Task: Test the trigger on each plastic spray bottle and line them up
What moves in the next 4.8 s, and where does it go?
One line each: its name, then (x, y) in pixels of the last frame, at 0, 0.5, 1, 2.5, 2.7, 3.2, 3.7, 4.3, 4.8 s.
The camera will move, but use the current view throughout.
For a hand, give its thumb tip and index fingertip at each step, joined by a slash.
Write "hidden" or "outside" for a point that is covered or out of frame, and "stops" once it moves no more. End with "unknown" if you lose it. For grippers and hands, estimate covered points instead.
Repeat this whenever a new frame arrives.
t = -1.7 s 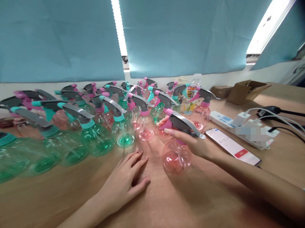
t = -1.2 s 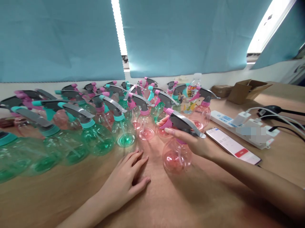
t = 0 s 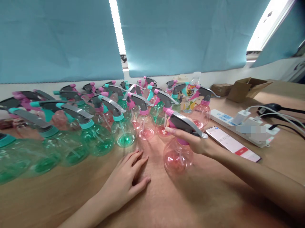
pink spray bottle with grey handle: (179, 146) (179, 146) (170, 144) stops
right hand: (168, 132)/(163, 123) (167, 132)/(162, 116) (158, 139)/(154, 116) (164, 141)/(162, 138) (164, 140)/(162, 138) (166, 140)/(169, 138) (163, 139)/(162, 139) stops

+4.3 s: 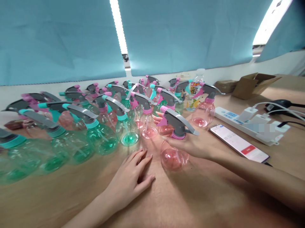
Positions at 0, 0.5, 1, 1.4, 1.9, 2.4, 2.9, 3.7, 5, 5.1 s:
right hand: (166, 137)/(168, 137) (167, 138)/(167, 137) (167, 138)/(167, 136) (169, 137)/(169, 135) (171, 138)/(167, 133) (172, 138)/(167, 134) (170, 137)/(165, 132) (167, 139)/(168, 135) (172, 137)/(174, 138) (172, 137)/(174, 138)

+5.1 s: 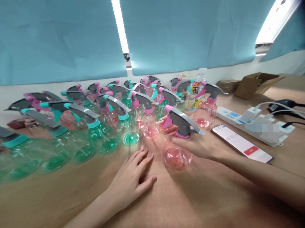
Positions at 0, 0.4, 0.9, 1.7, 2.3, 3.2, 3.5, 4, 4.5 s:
pink spray bottle with grey handle: (179, 144) (180, 144) (179, 143) (175, 141) (175, 142) (195, 136) (202, 125) (199, 113) (194, 109)
left hand: (152, 175)/(153, 157) (153, 176)/(154, 157) (153, 176)/(154, 157) (153, 175)/(153, 157) (153, 175)/(153, 158) (153, 175)/(153, 160) (159, 175)/(161, 160) (179, 158)/(181, 147) (184, 154)/(186, 144)
right hand: (174, 137)/(175, 138) (175, 137)/(179, 136) (169, 134)/(166, 132) (166, 141)/(166, 127) (171, 148)/(171, 129) (195, 150)/(197, 129) (200, 137)/(201, 123) (197, 122)/(200, 113) (190, 115)/(194, 109)

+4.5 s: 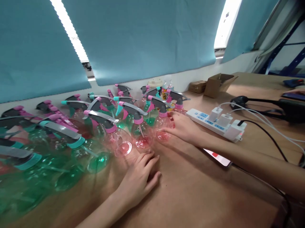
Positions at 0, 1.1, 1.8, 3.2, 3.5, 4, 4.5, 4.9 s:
pink spray bottle with grey handle: (178, 106) (177, 112) (167, 165) (132, 194) (134, 193) (136, 182) (139, 180) (138, 178)
left hand: (158, 173)/(160, 160) (165, 171)/(168, 159) (174, 188)/(160, 151) (119, 214)/(121, 187) (119, 213)/(121, 187) stops
right hand: (161, 128)/(165, 119) (172, 111)/(173, 108) (164, 170)/(161, 159) (121, 180)/(104, 175) (124, 180)/(114, 179) (131, 172)/(137, 173) (122, 177)/(110, 149) (125, 172)/(117, 151)

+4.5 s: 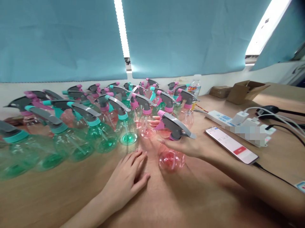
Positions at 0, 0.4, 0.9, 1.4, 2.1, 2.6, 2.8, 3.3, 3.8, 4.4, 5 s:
right hand: (161, 140)/(152, 119) (162, 138)/(158, 121) (160, 144)/(156, 119) (163, 139)/(163, 139) (166, 141)/(167, 140) (169, 140)/(175, 141) (171, 140)/(180, 140) (168, 141)/(161, 137) (169, 142)/(165, 140) (169, 143)/(166, 142) (168, 142)/(163, 139)

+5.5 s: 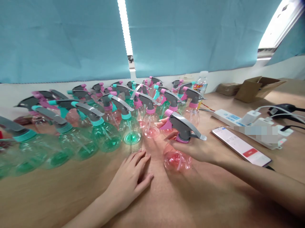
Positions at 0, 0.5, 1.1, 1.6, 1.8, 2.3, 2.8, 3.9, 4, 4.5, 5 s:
right hand: (174, 142)/(173, 142) (177, 142)/(186, 144) (174, 141)/(168, 136) (173, 143)/(168, 136) (173, 142)/(170, 138) (173, 142)/(168, 139) (172, 141)/(165, 139) (172, 142)/(164, 136) (172, 141)/(164, 136) (175, 141)/(165, 135) (176, 140)/(188, 142)

